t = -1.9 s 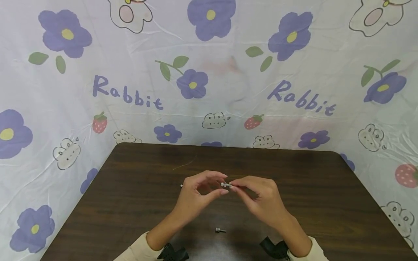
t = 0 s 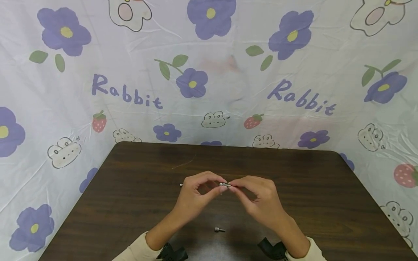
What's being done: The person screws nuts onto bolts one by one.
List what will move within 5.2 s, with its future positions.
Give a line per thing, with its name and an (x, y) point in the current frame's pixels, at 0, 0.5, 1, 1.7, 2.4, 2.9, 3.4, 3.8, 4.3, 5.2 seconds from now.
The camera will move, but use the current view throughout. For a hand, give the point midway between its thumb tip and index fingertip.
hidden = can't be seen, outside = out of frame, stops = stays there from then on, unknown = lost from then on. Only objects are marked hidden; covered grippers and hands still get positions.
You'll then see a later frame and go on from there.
silver bolt with nut: (224, 185) (226, 186) (224, 186) (225, 187) (223, 186) (224, 186) (223, 186) (222, 186) (220, 192) (220, 211)
left hand: (227, 181) (226, 181) (227, 181) (226, 182) (222, 176) (226, 182) (224, 181) (223, 181) (221, 187) (222, 203)
right hand: (231, 182) (230, 183) (231, 182) (230, 183) (230, 183) (230, 183) (229, 182) (227, 183) (225, 189) (224, 205)

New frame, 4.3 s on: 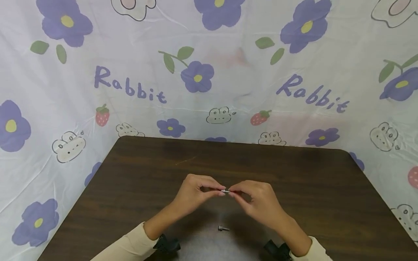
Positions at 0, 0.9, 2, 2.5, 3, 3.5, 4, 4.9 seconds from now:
silver bolt with nut: (225, 191) (224, 209) (225, 212) stops
left hand: (226, 186) (226, 201) (224, 202) (210, 190) (194, 178) (191, 175) (191, 177) (189, 178)
right hand: (231, 188) (229, 204) (230, 206) (225, 192) (217, 183) (210, 180) (207, 179) (206, 182)

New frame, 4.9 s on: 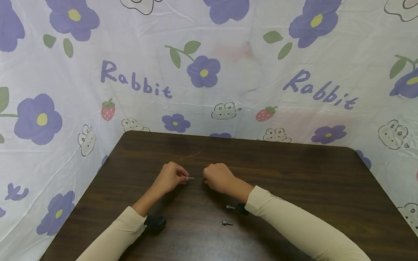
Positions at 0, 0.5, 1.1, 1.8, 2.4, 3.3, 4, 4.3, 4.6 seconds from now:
silver bolt: (190, 178) (191, 176) (201, 169) (219, 165) (229, 167) (231, 165) (234, 163) stops
silver hex nut: (204, 180) (210, 176) (219, 171) (232, 167) (234, 167) (236, 166) (238, 164) stops
left hand: (193, 174) (194, 172) (204, 166) (219, 162) (227, 164) (229, 162) (231, 161) stops
right hand: (210, 177) (212, 175) (220, 168) (232, 164) (234, 165) stops

